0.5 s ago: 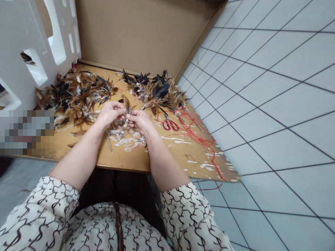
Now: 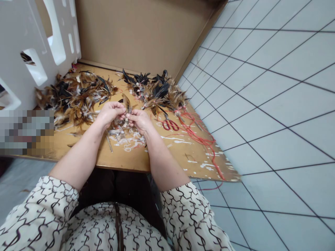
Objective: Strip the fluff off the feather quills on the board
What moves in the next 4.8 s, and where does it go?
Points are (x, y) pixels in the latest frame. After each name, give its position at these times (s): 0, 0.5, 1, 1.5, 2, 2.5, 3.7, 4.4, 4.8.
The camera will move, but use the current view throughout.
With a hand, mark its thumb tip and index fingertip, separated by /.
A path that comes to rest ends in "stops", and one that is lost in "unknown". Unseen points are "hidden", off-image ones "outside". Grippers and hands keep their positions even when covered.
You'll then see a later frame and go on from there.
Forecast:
small bunch of brown and dark feathers: (127, 106) (127, 106) (128, 106) (133, 106) (138, 106) (137, 106) (137, 105) (133, 105) (132, 107)
left hand: (129, 111)/(124, 110) (130, 111)/(124, 110) (127, 111)/(124, 110) (128, 111)/(126, 108) (132, 114)/(130, 114) (131, 116)/(128, 116) (123, 117)/(124, 117) (124, 114)/(124, 114) (128, 114)/(126, 116)
right hand: (121, 114)/(126, 116) (122, 115)/(127, 115) (123, 116)/(126, 115) (123, 113)/(130, 114) (126, 111)/(130, 113) (124, 111)/(128, 111) (126, 108)/(135, 113) (126, 110)/(133, 114) (125, 112)/(130, 116)

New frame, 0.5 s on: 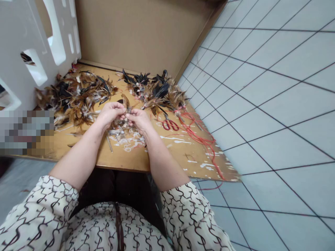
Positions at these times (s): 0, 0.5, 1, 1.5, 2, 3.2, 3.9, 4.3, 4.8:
small bunch of brown and dark feathers: (127, 106) (127, 106) (133, 106) (137, 106) (136, 106) (137, 105) (133, 105) stops
left hand: (130, 111)/(124, 110) (127, 111)/(124, 110) (128, 111)/(125, 108) (132, 114)/(130, 114) (131, 116)/(128, 116) (122, 117)/(123, 117) (124, 114)/(123, 114) (127, 114)/(126, 116) (126, 116)/(126, 118)
right hand: (121, 115)/(127, 115) (123, 116)/(126, 115) (123, 113)/(130, 114) (125, 111)/(130, 113) (124, 111)/(127, 111) (126, 108)/(135, 113) (126, 110)/(132, 114) (125, 112)/(130, 116) (124, 114)/(132, 117)

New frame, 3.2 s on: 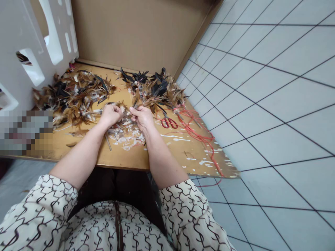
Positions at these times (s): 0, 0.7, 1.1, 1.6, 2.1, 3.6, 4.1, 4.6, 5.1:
small bunch of brown and dark feathers: (136, 104) (131, 104) (131, 105) (131, 106) (139, 105) (137, 104) (136, 103) (138, 103) (144, 101)
left hand: (121, 115)/(122, 116) (123, 112)/(122, 113) (126, 113)/(125, 114) (124, 115)/(125, 116) (123, 117)/(125, 117) (135, 113)/(130, 112) (132, 113)/(128, 113) (130, 111)/(129, 112) (136, 110)/(131, 109)
right hand: (125, 106)/(134, 112) (124, 109)/(131, 113) (124, 111)/(129, 114) (123, 113)/(131, 115) (128, 107)/(136, 110) (124, 107)/(131, 111) (124, 106)/(131, 112) (125, 105)/(131, 111) (129, 103)/(134, 108)

